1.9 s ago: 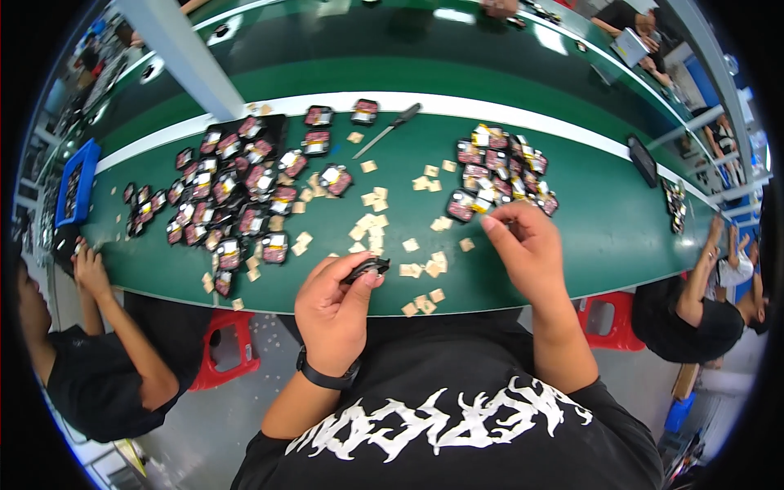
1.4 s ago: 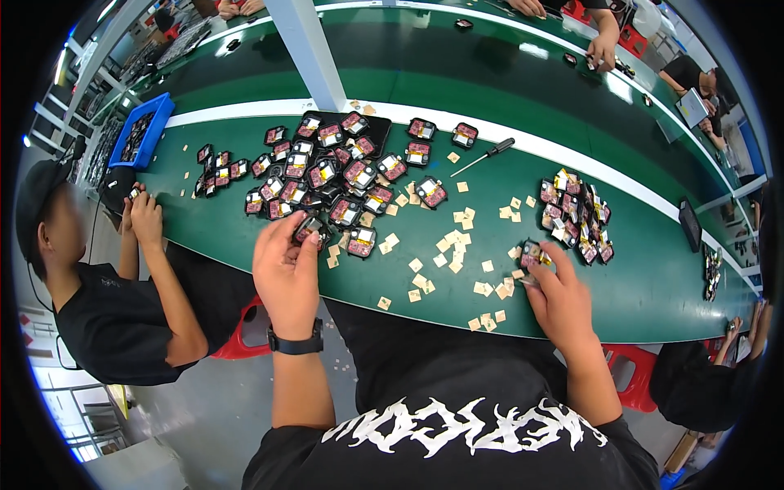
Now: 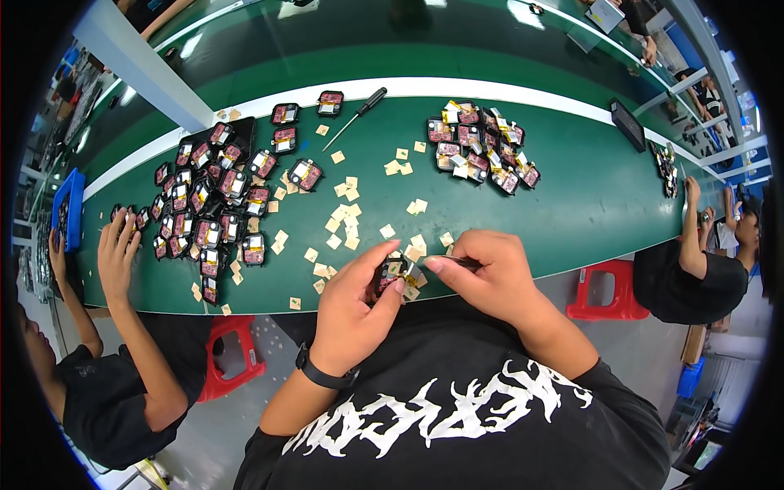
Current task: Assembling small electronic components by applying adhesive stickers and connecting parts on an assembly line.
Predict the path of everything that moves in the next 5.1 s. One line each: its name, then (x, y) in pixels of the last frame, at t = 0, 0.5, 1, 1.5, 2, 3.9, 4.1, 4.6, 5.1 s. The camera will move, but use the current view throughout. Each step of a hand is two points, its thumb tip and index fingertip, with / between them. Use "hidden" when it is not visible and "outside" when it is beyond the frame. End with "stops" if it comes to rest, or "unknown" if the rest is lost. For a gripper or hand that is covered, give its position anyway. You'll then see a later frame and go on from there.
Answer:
thin metal tweezers: (448, 261) (423, 268) (427, 273) (429, 283) (441, 278) (433, 256) stops
left hand: (397, 284)/(393, 244) (393, 280)/(391, 237) (394, 292)/(399, 248) (399, 287)/(395, 238) (400, 287)/(401, 239) (396, 292)/(401, 242) (398, 287)/(396, 249) (398, 283)/(396, 261) (392, 291)/(402, 255)
right hand: (433, 266)/(455, 266) (426, 275)/(435, 268) (419, 286)/(424, 275) (415, 286)/(421, 284) (426, 284)/(434, 279) (402, 278)/(419, 269) (404, 272)/(408, 265) (406, 272)/(412, 272) (410, 268)/(413, 269)

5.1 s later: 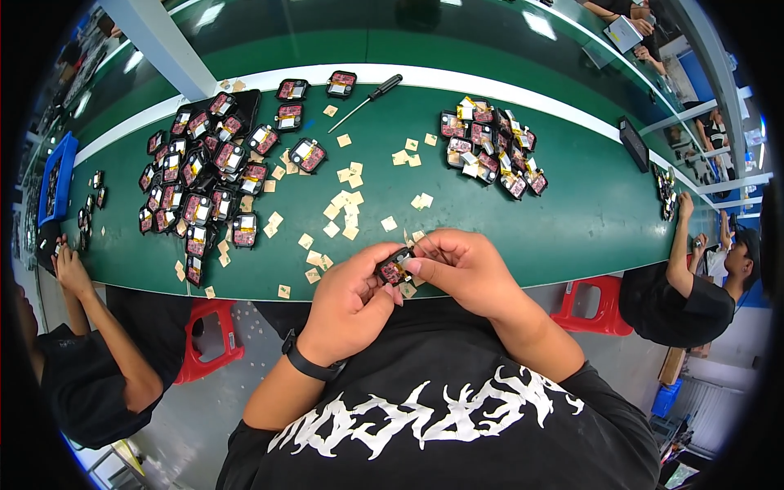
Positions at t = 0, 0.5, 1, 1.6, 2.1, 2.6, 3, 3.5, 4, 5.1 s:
black watch case with red circuit board: (394, 267) (318, 249) (181, 197) hidden hidden hidden hidden hidden hidden hidden
black watch case with red circuit board: (459, 153) (459, 153) (462, 167) (441, 241) (390, 236) (376, 234) (375, 235) (378, 237) (368, 232) (378, 238)
thin metal tweezers: (435, 258) (465, 228) (466, 177) (470, 251) (482, 237) (426, 260) (429, 277) (427, 277) (426, 277) (425, 245)
left hand: (388, 287)/(401, 249) (319, 259)/(315, 231) (183, 201)/(172, 188) (377, 250)/(375, 219) (390, 245)/(394, 218) (383, 244)/(378, 216) (380, 246)/(372, 223) (380, 249)/(373, 223) (372, 242)/(366, 217) (376, 250)/(374, 227)
right hand: (408, 263)/(411, 265) (443, 235)/(450, 226) (464, 181)/(463, 157) (449, 270)/(465, 245) (446, 237)/(468, 244) (418, 265)/(427, 246) (401, 257)/(412, 256) (398, 264)/(410, 259) (402, 252)/(414, 248) (398, 237)/(405, 246)

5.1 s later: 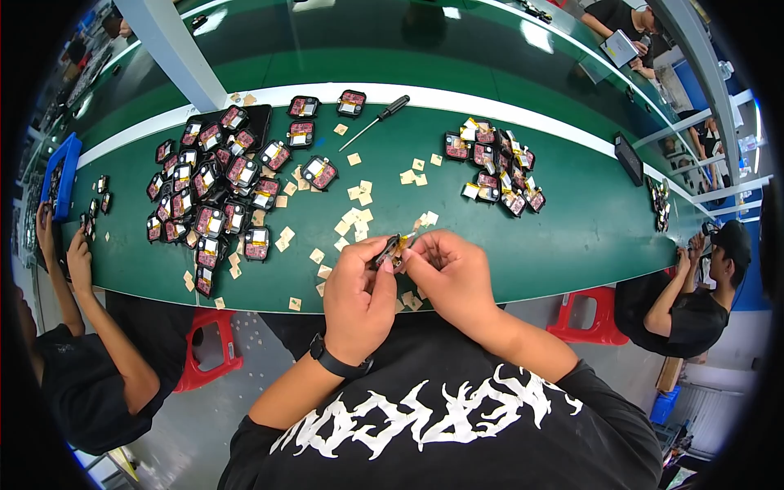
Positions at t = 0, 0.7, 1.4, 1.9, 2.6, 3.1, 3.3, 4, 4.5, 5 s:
thin metal tweezers: (431, 261) (420, 277) (433, 283) (433, 277) (427, 271) (433, 256) (435, 260) (426, 264) (422, 255) (423, 253)
right hand: (405, 253)/(412, 262) (423, 274)/(403, 282) (422, 286)/(411, 272) (425, 282)/(417, 260) (420, 275)/(414, 262) (410, 250)/(419, 234) (410, 273)/(412, 253) (411, 273)/(411, 260) (395, 256)/(398, 258) (388, 256)/(412, 255)

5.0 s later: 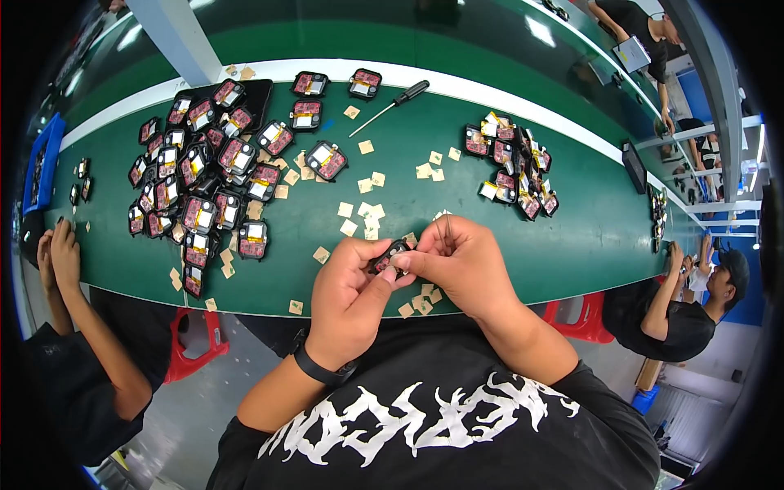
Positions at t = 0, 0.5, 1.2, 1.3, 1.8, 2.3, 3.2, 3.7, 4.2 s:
black watch case with red circuit board: (391, 258) (391, 254) (376, 268) (363, 269) (348, 293) (360, 307) (386, 313) (388, 313) (395, 316)
black watch case with red circuit board: (503, 187) (503, 187) (503, 187) (503, 187) (473, 233) (469, 248) stops
thin metal tweezers: (435, 255) (469, 255) (511, 237) (515, 229) (483, 263) (491, 319) (410, 338) (405, 343) (405, 347)
left hand: (388, 273)/(388, 246) (397, 258)/(390, 238) (375, 279)/(373, 244) (363, 281)/(361, 247) (331, 324)/(332, 253) (337, 331)/(349, 266) (362, 320)/(382, 274) (362, 316)/(385, 274) (371, 317)/(391, 281)
right hand: (398, 256)/(423, 256) (443, 255)/(446, 257) (497, 243)/(504, 231) (502, 228)/(512, 213) (482, 260)/(477, 245) (469, 330)/(493, 306) (445, 334)/(441, 319) (439, 336)/(438, 323) (441, 343)/(439, 328)

